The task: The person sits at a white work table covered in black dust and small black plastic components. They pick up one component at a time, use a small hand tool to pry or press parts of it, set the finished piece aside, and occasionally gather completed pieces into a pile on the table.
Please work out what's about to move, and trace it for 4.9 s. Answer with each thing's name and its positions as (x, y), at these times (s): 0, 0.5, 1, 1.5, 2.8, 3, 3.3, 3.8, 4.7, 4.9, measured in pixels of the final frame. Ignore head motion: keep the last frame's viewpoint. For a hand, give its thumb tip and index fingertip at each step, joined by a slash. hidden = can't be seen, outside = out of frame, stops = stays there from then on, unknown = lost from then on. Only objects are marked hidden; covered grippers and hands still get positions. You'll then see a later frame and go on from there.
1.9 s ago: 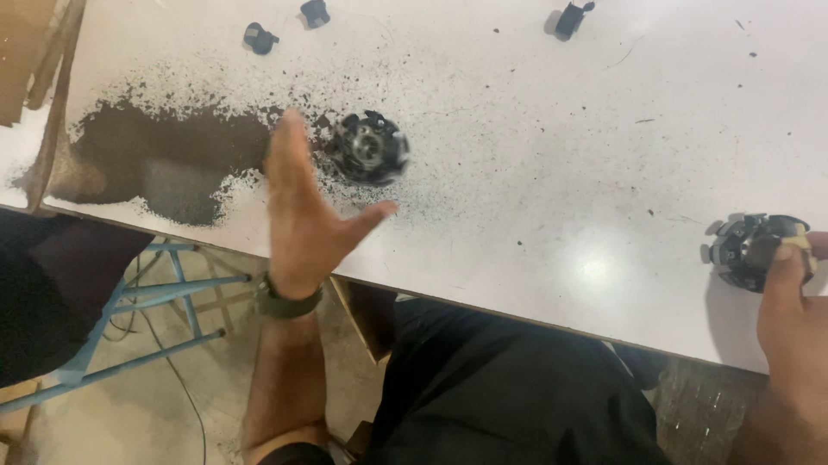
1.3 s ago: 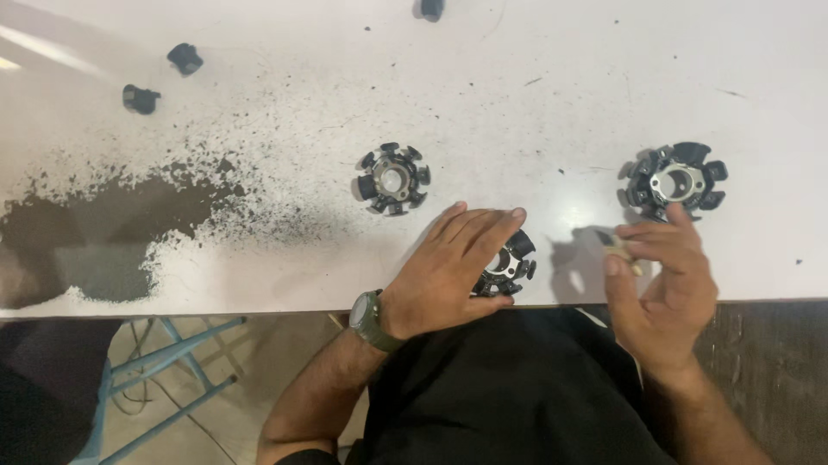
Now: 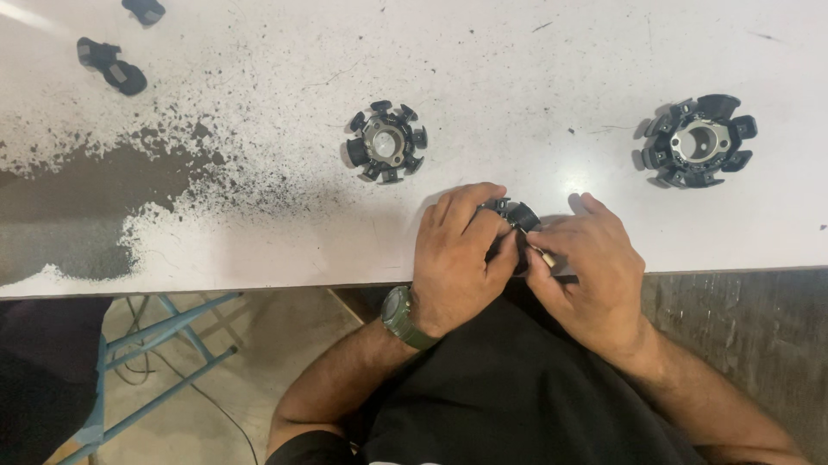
small blade with taped handle: (541, 253) (533, 249) (550, 244) (546, 249) (526, 243) (524, 242) (525, 243) (525, 242) (684, 178) (688, 163)
black stator ring with metal hub: (505, 234) (506, 234) (503, 237) (509, 240) (510, 240) (509, 239) (511, 238) (511, 238) (645, 176) (649, 160)
black stator ring with metal hub: (386, 141) (386, 141) (386, 141) (386, 141) (386, 141) (386, 141) (386, 141) (386, 141) (464, 216) (511, 241)
left hand: (509, 238)/(502, 230) (503, 235)/(499, 227) (499, 226)/(494, 204) (495, 235)/(497, 215) (492, 243)/(489, 234) (493, 244)/(489, 234) (494, 246)/(491, 234) (496, 243)/(491, 234) (466, 267)/(451, 154) (501, 278)/(546, 181)
right hand: (531, 251)/(538, 236) (530, 252)/(533, 241) (536, 237)/(546, 226) (530, 245)/(538, 232) (522, 254)/(530, 250) (524, 250)/(531, 249) (526, 251)/(531, 250) (527, 248)/(531, 247) (671, 180)/(682, 178) (675, 163)/(686, 158)

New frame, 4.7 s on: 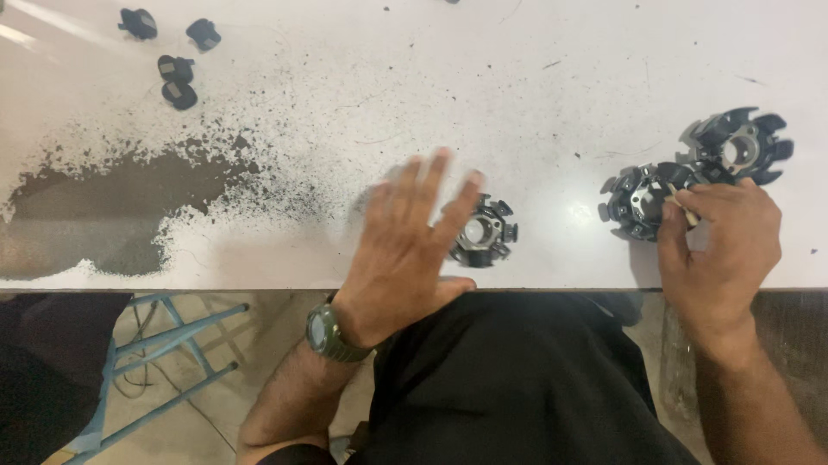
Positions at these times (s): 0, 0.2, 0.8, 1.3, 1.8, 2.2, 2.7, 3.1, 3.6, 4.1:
small blade with taped handle: (682, 205) (685, 192) (559, 268) (553, 263) (551, 268) (551, 264) (542, 252) (569, 251) (547, 233) hidden
black stator ring with metal hub: (646, 201) (649, 187) (663, 175) stops
black stator ring with metal hub: (477, 230) (520, 256) (521, 244) (512, 242) (513, 243) (516, 242) (521, 243) (519, 248) stops
left hand: (477, 281)/(468, 172) (510, 293)/(553, 201) (518, 258)/(520, 229) (514, 251)/(510, 231) (512, 247)/(512, 237) (514, 244)/(509, 239) (515, 246)/(515, 233) (511, 243)/(511, 208) (508, 255)/(516, 239) (503, 244)/(499, 230)
right hand: (670, 207)/(680, 205) (673, 192)/(683, 186) (551, 267)/(562, 259) (543, 258)/(551, 251) (538, 263)/(543, 250) (538, 260)/(544, 247) (544, 259)/(542, 249) (555, 248)/(563, 237) (540, 245)/(551, 231) (530, 261)/(536, 251)

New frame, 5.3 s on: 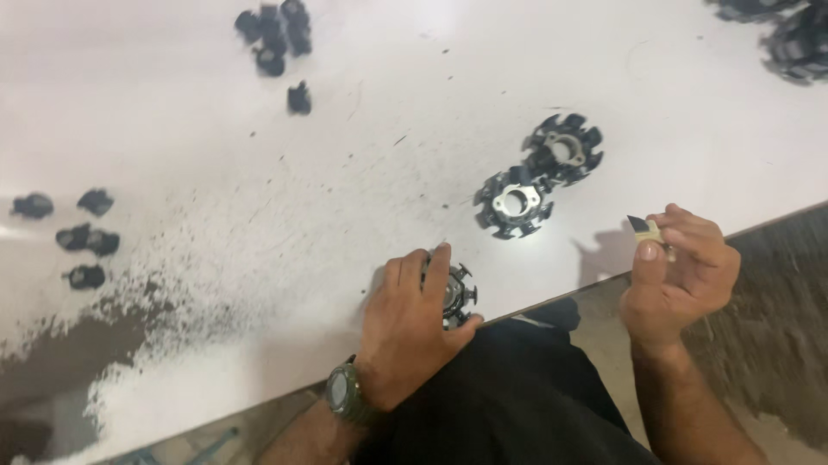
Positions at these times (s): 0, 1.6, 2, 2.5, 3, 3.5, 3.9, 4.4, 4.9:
small blade with taped handle: (646, 231) hidden (544, 158) (259, 403) (530, 223) (511, 239) (466, 263) (480, 261) (488, 314)
bunch of small black plastic bobbins: (78, 238) (78, 238) (65, 166) (131, 176) (396, 235) (387, 231) (375, 243) stops
small black plastic bobbin: hidden hidden hidden hidden hidden (428, 257) (459, 289) stops
left hand: (484, 322)/(448, 239) (277, 281)/(201, 242) (101, 148)/(53, 134) (165, 164)/(146, 144) (424, 259)/(427, 213) (426, 275)/(425, 249) (449, 310)/(451, 285) (446, 309)/(439, 307) (452, 316)/(449, 308)

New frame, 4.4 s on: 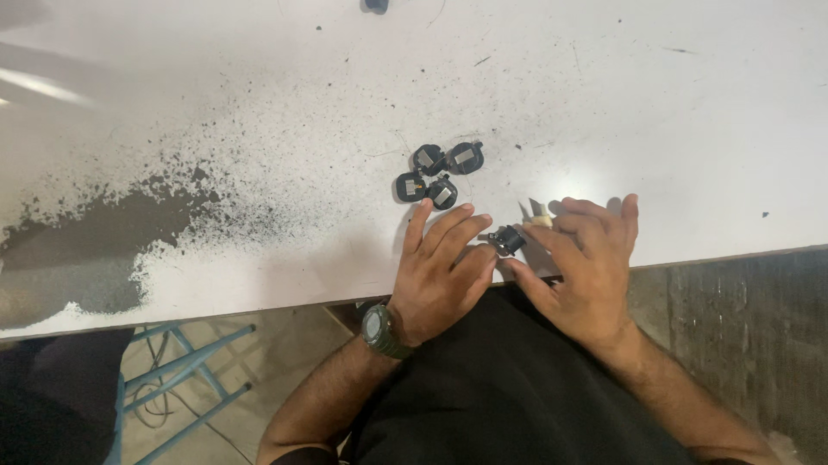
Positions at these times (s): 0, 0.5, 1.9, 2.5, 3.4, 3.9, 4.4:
small blade with taped handle: (540, 216) (534, 272) (535, 266) (536, 223) (532, 231) (538, 226) (536, 278)
right hand: (522, 260)/(532, 237) (528, 270)/(533, 264) (535, 269)/(526, 264) (517, 263)/(529, 235) (514, 272)/(524, 243) (523, 269)/(527, 237) (530, 279)/(542, 270)

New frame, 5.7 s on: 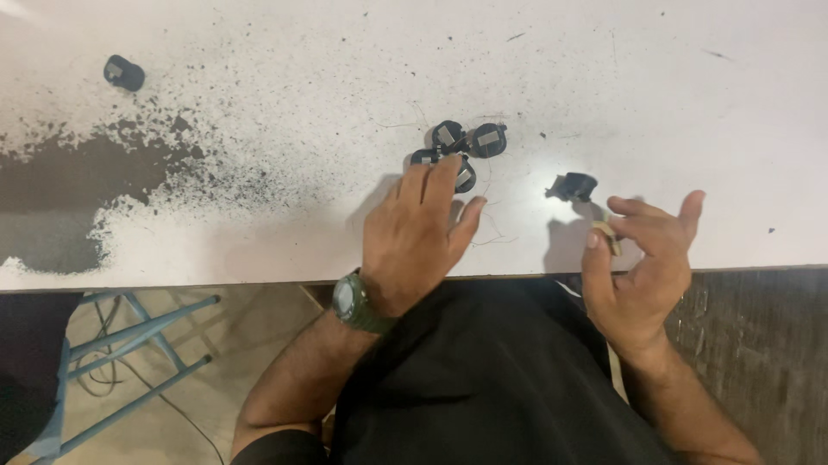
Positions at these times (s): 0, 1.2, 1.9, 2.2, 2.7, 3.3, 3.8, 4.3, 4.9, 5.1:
small blade with taped handle: (603, 231) (519, 215) (513, 273) (513, 275) (512, 275) (500, 260) (525, 207) (518, 221) stops
small black plastic bobbin: (574, 187) (588, 160) stops
small black plastic bobbin: (461, 176) (492, 235) (495, 237) (493, 237) (494, 238) (493, 235) (493, 232) (492, 239) (494, 245) (495, 246)
left hand: (483, 209)/(463, 176) (481, 262)/(479, 252) (481, 256)/(475, 244) (479, 260)/(478, 253) (481, 255)/(478, 246) (475, 255)/(479, 248) (474, 256)/(470, 236) stops
right hand: (589, 232)/(606, 225) (496, 257)/(511, 230) (504, 271)/(515, 264) (502, 268)/(511, 262) (502, 269)/(509, 263) (504, 264)/(504, 266) (502, 258)/(515, 222) (493, 257)/(508, 230) (496, 265)/(506, 238) (500, 265)/(507, 237)

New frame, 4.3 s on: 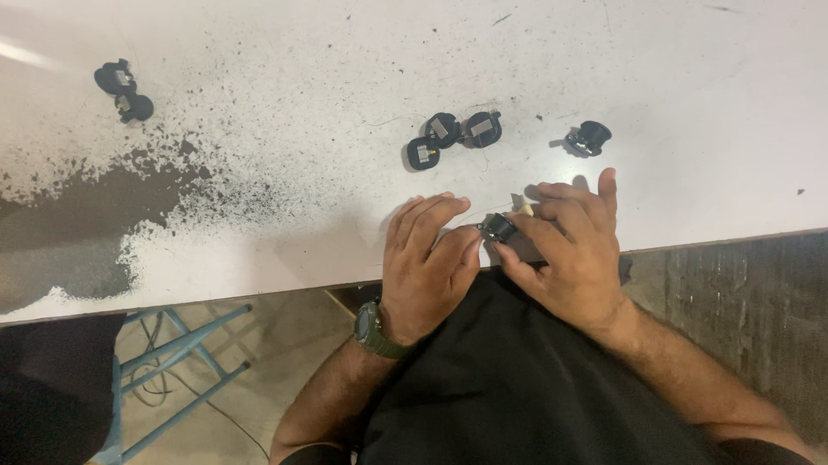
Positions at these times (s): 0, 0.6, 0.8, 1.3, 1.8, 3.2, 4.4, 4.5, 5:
small blade with taped handle: (524, 207) (522, 210) (523, 209) (550, 223) (540, 260) (551, 165) (540, 245) (531, 261) (530, 263)
small black plastic bobbin: (497, 229) (499, 234) (500, 235) (508, 231) (518, 228) (602, 115) stops
small black plastic bobbin: (481, 129) (481, 129) (481, 129) (481, 129) (481, 129) (483, 220) (504, 226) stops
left hand: (474, 241)/(470, 234) (478, 238)/(475, 228) (478, 242)/(474, 232) (487, 247)/(482, 239) (503, 251)/(494, 242) (469, 225)/(487, 193) (492, 251)/(483, 251) (491, 253)/(485, 252) (492, 253)/(491, 251)
right hand: (502, 246)/(514, 218) (505, 254)/(513, 226) (510, 254)/(514, 224) (533, 255)/(536, 236) (532, 257)/(539, 251) (557, 206)/(541, 186) (534, 260)/(539, 250) (529, 265)/(536, 255) (519, 257)/(525, 250)

